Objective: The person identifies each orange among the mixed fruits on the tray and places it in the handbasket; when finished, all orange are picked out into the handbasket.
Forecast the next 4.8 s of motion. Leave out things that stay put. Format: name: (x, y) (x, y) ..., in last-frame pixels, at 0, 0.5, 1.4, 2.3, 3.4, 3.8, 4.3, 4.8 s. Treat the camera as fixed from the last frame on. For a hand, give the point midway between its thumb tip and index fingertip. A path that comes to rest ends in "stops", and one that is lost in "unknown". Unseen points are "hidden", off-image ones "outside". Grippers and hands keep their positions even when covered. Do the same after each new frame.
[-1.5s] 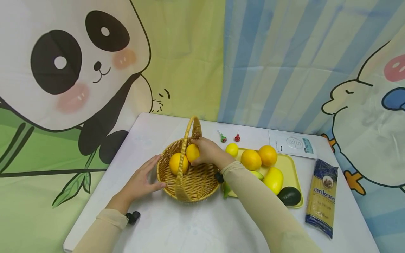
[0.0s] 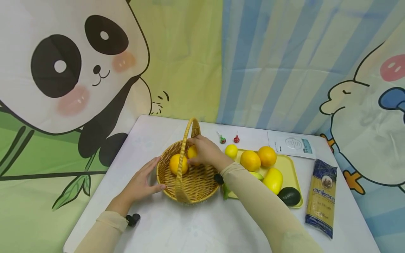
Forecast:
right hand: (185, 151) (188, 145) (217, 130) (254, 126) (266, 141) (266, 146) (265, 150) (264, 153)

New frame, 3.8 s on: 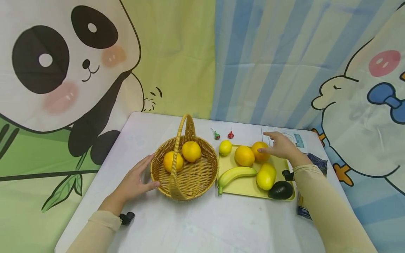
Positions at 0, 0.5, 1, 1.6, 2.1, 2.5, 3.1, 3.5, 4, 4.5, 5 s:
orange: (260, 152) (260, 152) (261, 150) (261, 151) (265, 150) (265, 148) (263, 145) (261, 142) (256, 139) (249, 133) (240, 130)
right hand: (260, 142) (259, 146) (257, 149) (258, 150) (262, 148) (262, 147) (261, 144) (259, 141) (253, 137) (245, 131) (236, 127)

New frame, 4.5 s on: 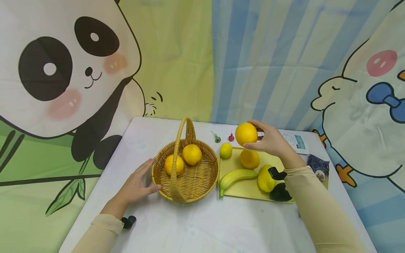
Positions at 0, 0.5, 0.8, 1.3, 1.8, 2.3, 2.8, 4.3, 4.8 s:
orange: (246, 134) (237, 131) (229, 129) (216, 131) (207, 136) (195, 146) (188, 155) (182, 175) (182, 180)
right hand: (244, 133) (235, 129) (227, 128) (214, 131) (204, 136) (193, 145) (184, 154) (179, 176) (179, 182)

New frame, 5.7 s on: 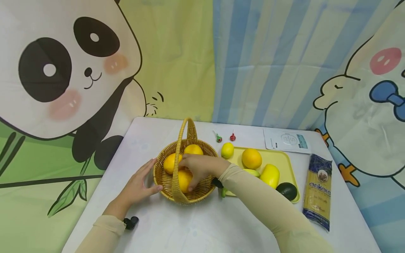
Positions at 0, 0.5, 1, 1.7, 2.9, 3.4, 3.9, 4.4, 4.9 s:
right hand: (181, 181) (182, 171) (193, 156) (217, 138) (248, 134) (250, 141) (249, 148) (248, 152) (247, 157)

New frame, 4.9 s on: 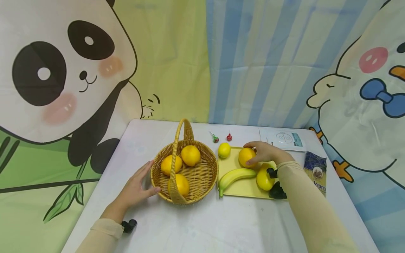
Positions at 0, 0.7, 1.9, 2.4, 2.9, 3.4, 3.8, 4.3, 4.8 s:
orange: (247, 157) (248, 156) (238, 151) (233, 148) (226, 145) (217, 145) (210, 147) (203, 150) (196, 157)
right hand: (243, 156) (244, 154) (235, 150) (230, 147) (223, 143) (214, 144) (207, 146) (199, 149) (192, 156)

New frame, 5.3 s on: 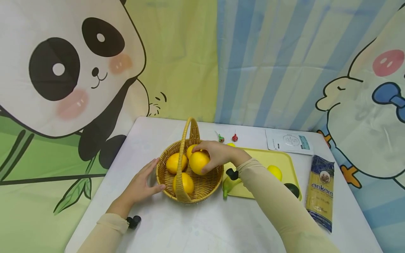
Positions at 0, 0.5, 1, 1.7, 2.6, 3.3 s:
orange: (199, 162) (198, 168) (199, 174) (200, 176) stops
right hand: (195, 162) (194, 169) (195, 175) (196, 178) (194, 168) unknown

